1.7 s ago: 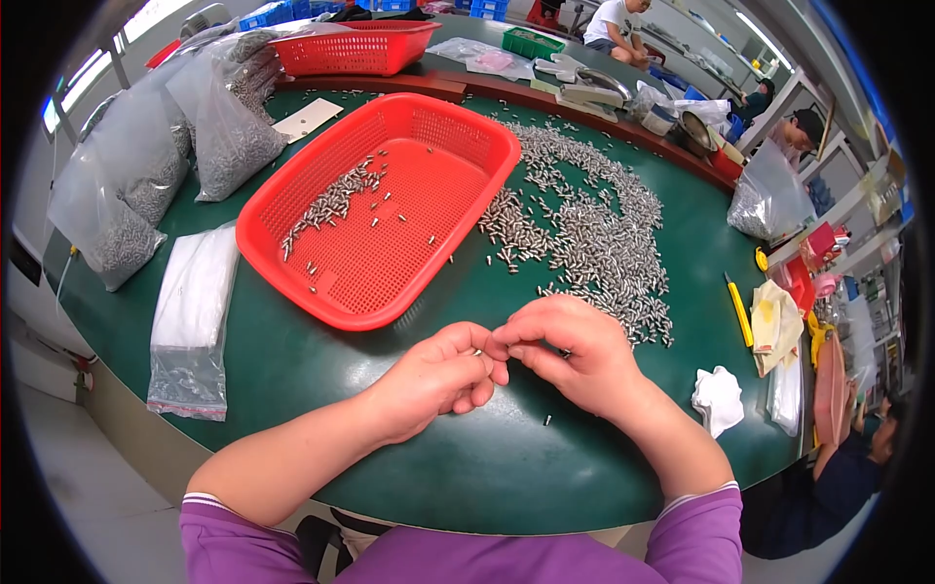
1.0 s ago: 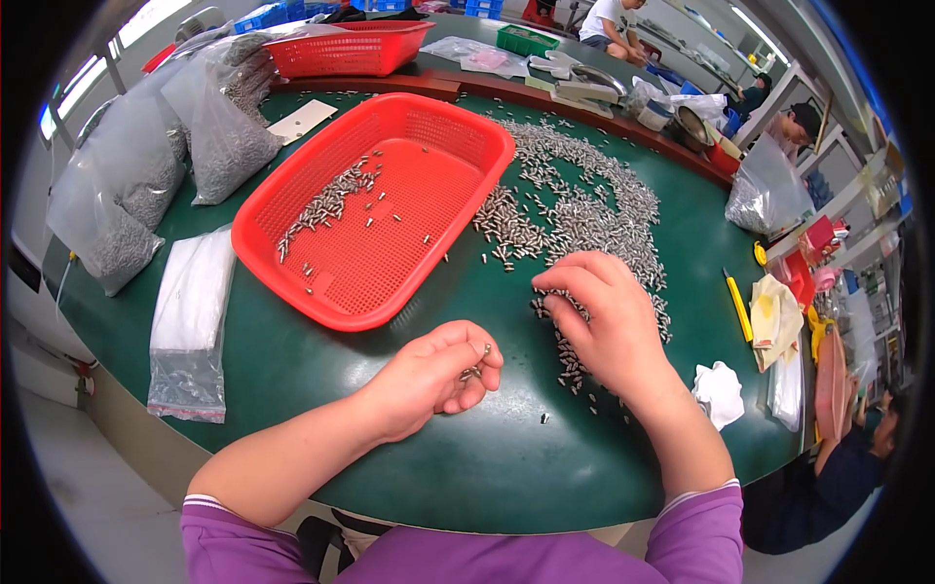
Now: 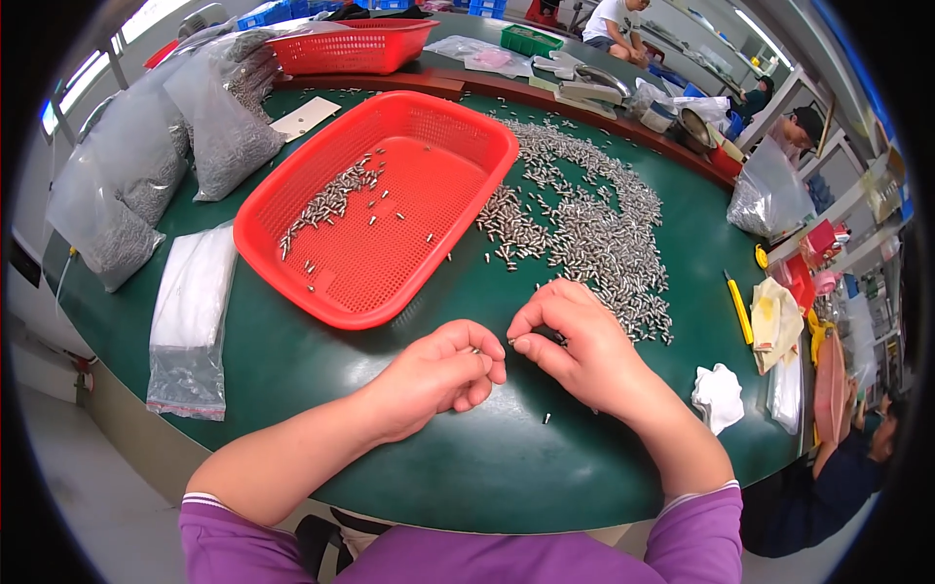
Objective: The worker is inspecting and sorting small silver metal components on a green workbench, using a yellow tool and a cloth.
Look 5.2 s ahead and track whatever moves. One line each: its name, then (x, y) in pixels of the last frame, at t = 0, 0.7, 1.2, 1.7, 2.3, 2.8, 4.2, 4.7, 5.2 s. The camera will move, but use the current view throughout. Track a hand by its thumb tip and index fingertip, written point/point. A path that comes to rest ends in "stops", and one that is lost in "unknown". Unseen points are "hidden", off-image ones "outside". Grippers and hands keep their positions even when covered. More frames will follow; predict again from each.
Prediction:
left hand: (488, 360)/(498, 355) (477, 359)/(506, 341) (480, 363)/(511, 336) (478, 346)/(511, 328) (481, 346)/(506, 335) (494, 353)/(502, 351) (483, 327)/(496, 341) (461, 321)/(471, 337) (327, 201)/(321, 208)
right hand: (526, 338)/(530, 332) (536, 325)/(536, 312) (511, 367)/(504, 352) (510, 365)/(513, 350) (521, 343)/(515, 332) (510, 359)/(498, 331) (534, 343)/(519, 328) (751, 354)/(753, 341) (736, 320)/(738, 305)

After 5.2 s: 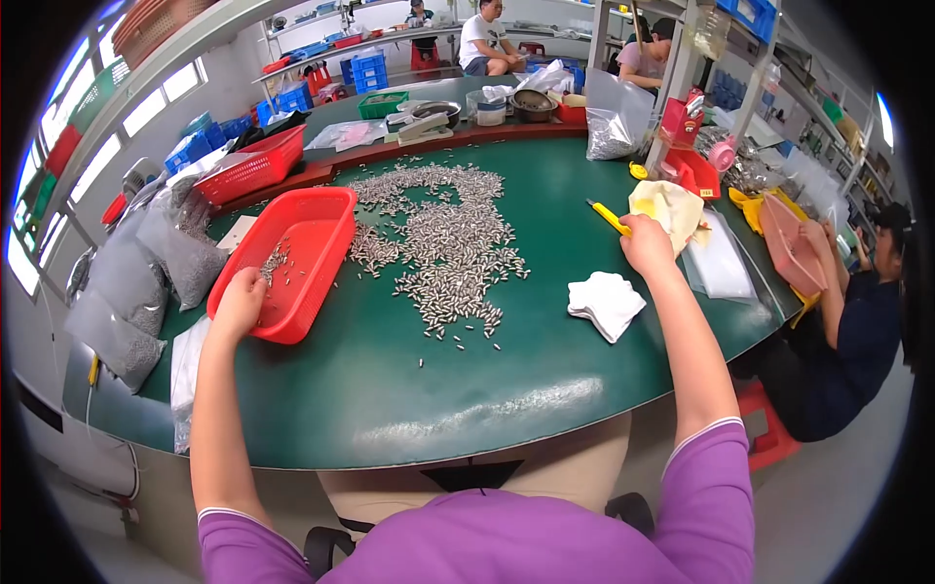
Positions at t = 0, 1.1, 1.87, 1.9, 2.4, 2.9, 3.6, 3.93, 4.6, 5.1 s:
yellow utility knife: (612, 219) (446, 453) (409, 439) (409, 438) (406, 433) (581, 270) (572, 249) stops
small silver metal component: hidden (381, 422) (381, 427) (381, 426) (380, 426) (354, 374) (381, 346) (394, 332) hidden hidden
left hand: (262, 280)/(261, 287) (373, 430)/(369, 421) (372, 432)/(369, 429) (372, 432)/(369, 429) (371, 433)/(369, 428) (351, 378)/(344, 374) (386, 322)/(388, 317) (387, 329)/(401, 325) (411, 355)/(421, 351) (414, 352)/(422, 357)
right hand: (625, 235)/(622, 222) (487, 479)/(467, 444) (451, 486)/(421, 443) (451, 486)/(421, 442) (452, 483)/(423, 442) (612, 308)/(599, 263) (439, 365)/(444, 348) (439, 371)/(437, 361) (430, 350)/(424, 336) (425, 353)/(409, 337)

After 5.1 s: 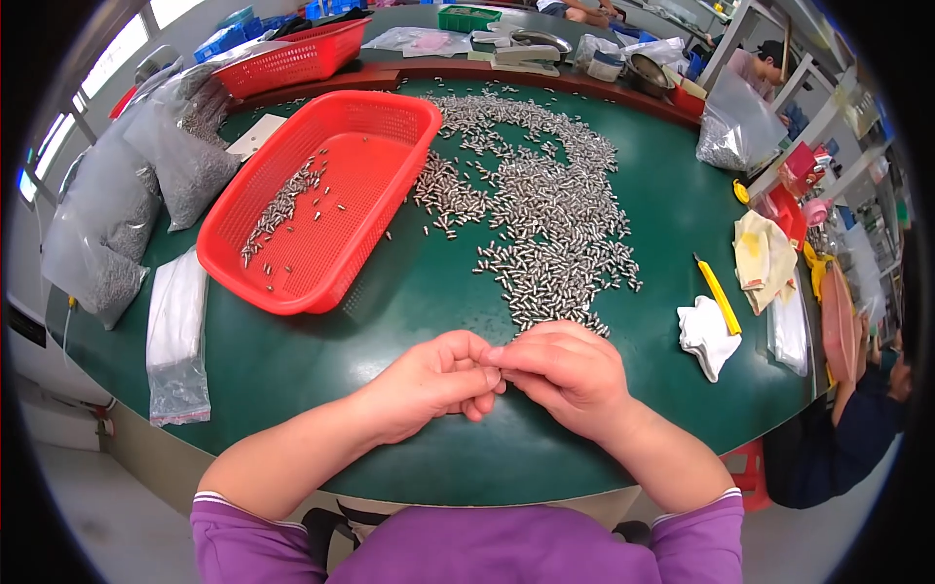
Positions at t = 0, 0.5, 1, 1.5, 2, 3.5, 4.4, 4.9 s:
yellow utility knife: (719, 295) (719, 295) (719, 295) (719, 295) (719, 295) (547, 476) (549, 473) (704, 340)
small silver metal component: (499, 357) (493, 355) (491, 360) (486, 361) hidden (509, 439) (510, 443) (499, 381)
left hand: (495, 368)/(496, 368) (484, 347)/(500, 357) (480, 348)/(498, 360) (476, 351)/(493, 363) (480, 361)/(470, 352) (496, 445)/(491, 439) (501, 446)/(492, 444) (497, 379)/(494, 372)
right hand: (510, 373)/(499, 355) (514, 364)/(508, 345) (510, 369)/(504, 348) (506, 372)/(505, 355) (696, 243)/(704, 221) (555, 519)/(560, 473) (560, 522)/(558, 468) (691, 378)/(716, 324)

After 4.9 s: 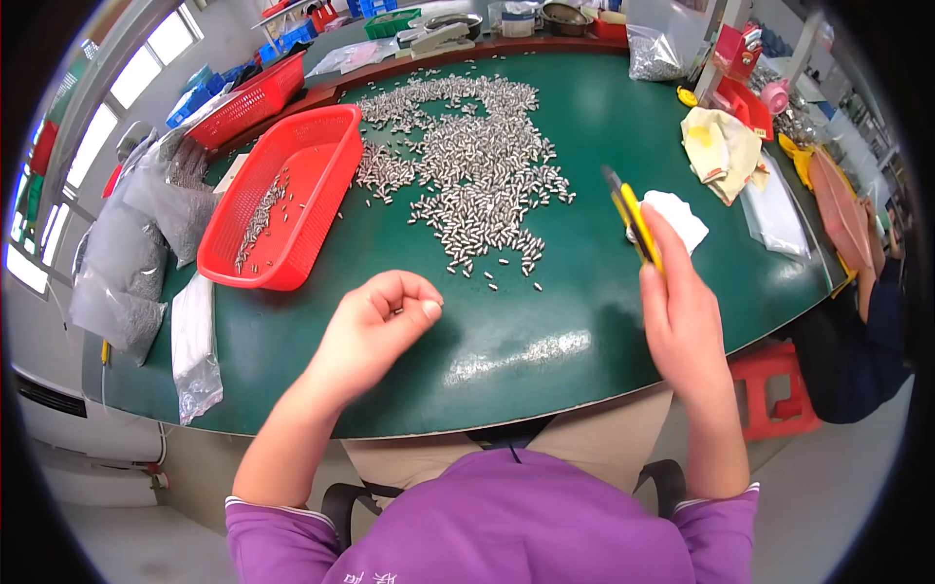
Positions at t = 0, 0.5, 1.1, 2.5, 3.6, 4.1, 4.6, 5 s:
yellow utility knife: (637, 222) (629, 195) (561, 190) stops
small silver metal component: (440, 305) (425, 262) (449, 294) (452, 289) hidden hidden hidden hidden
left hand: (435, 302)/(436, 299) (418, 256)/(427, 269) (437, 279)/(447, 295) (443, 287)/(451, 294) (431, 280)/(445, 281) (439, 289)/(443, 286) (443, 288)/(452, 292) (426, 278)/(439, 289)
right hand: (647, 271)/(653, 207) (627, 235)/(629, 195) (461, 297)/(450, 280) (459, 292)/(449, 278) (472, 276)/(461, 260) (462, 282)/(447, 264) (457, 290)/(435, 266) (494, 250)/(493, 240)

